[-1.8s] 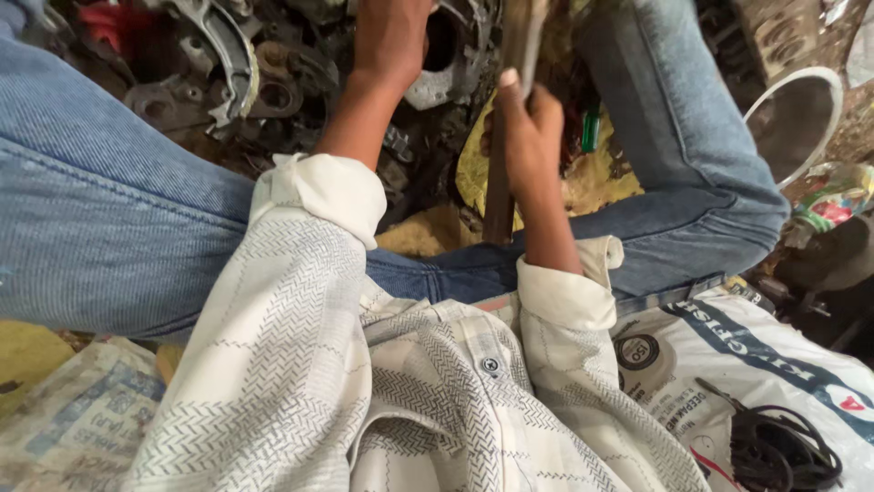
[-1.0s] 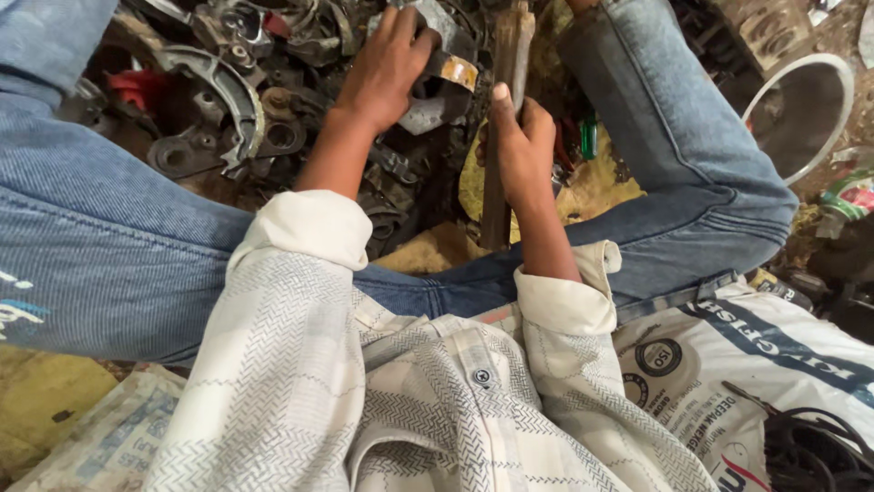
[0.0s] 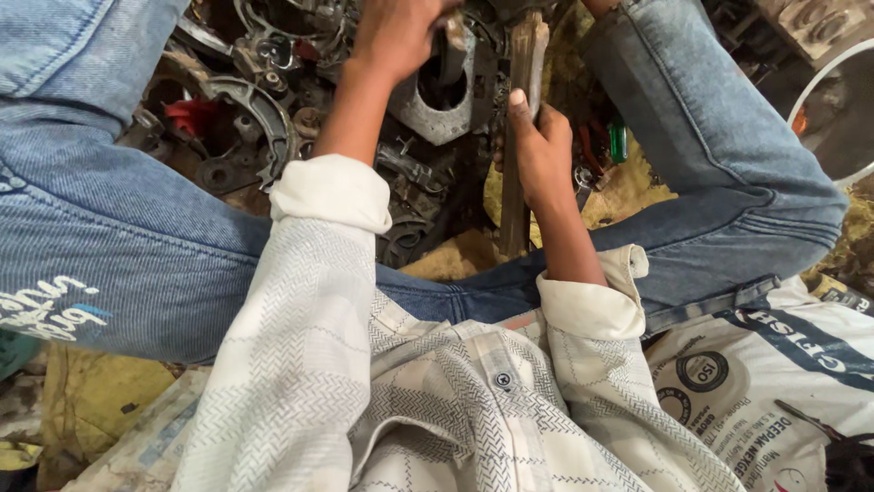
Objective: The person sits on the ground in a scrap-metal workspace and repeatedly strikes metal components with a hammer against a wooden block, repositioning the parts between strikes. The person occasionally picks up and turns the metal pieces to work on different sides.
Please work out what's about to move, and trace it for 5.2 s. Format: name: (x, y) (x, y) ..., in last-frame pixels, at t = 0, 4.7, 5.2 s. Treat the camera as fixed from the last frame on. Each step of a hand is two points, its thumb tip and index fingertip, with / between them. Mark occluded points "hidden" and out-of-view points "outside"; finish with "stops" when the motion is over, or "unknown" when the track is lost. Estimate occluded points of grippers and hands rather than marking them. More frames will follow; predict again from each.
wooden-handled hammer: (523, 109) (517, 129) (546, 114)
right hand: (517, 90)/(510, 121) (511, 96)/(520, 128) (532, 90)/(541, 122)

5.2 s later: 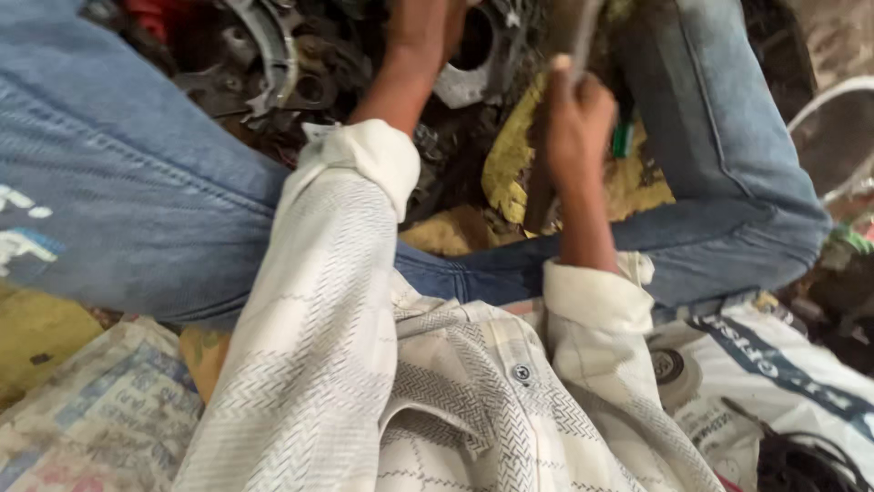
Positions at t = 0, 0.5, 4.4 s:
wooden-handled hammer: (563, 89) (564, 85) (528, 99)
right hand: (557, 60)/(554, 97) (554, 60)/(555, 102) (503, 98)/(511, 122)

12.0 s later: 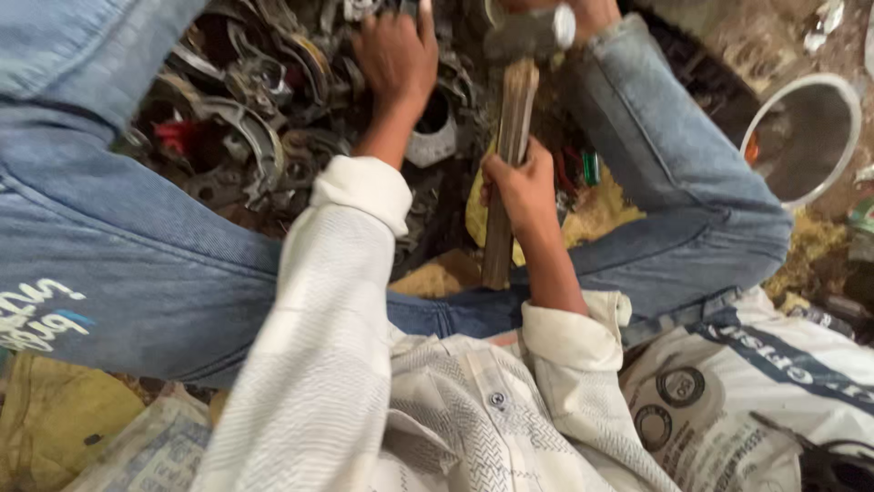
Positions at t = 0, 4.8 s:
wooden-handled hammer: (512, 141) (500, 159)

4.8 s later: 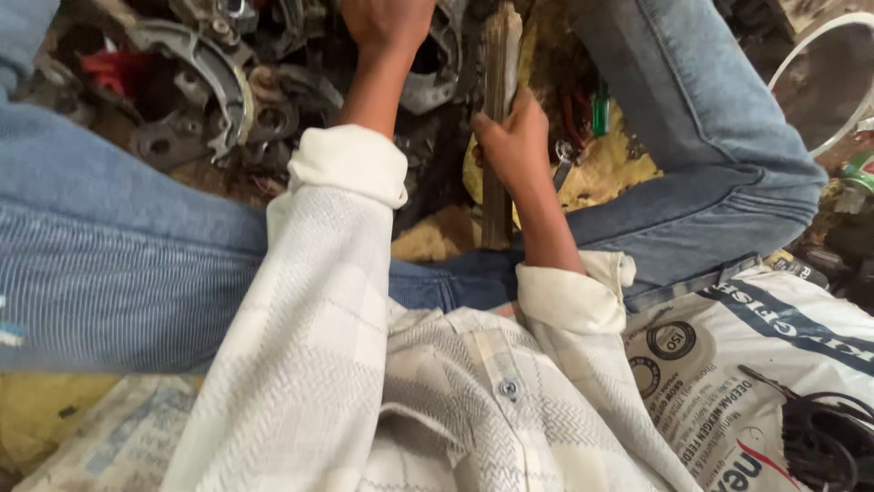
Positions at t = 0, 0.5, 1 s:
wooden-handled hammer: (500, 104) (489, 98) (481, 99)
right hand: (474, 112)/(492, 98) (474, 95)/(474, 101) (463, 95)/(465, 101)

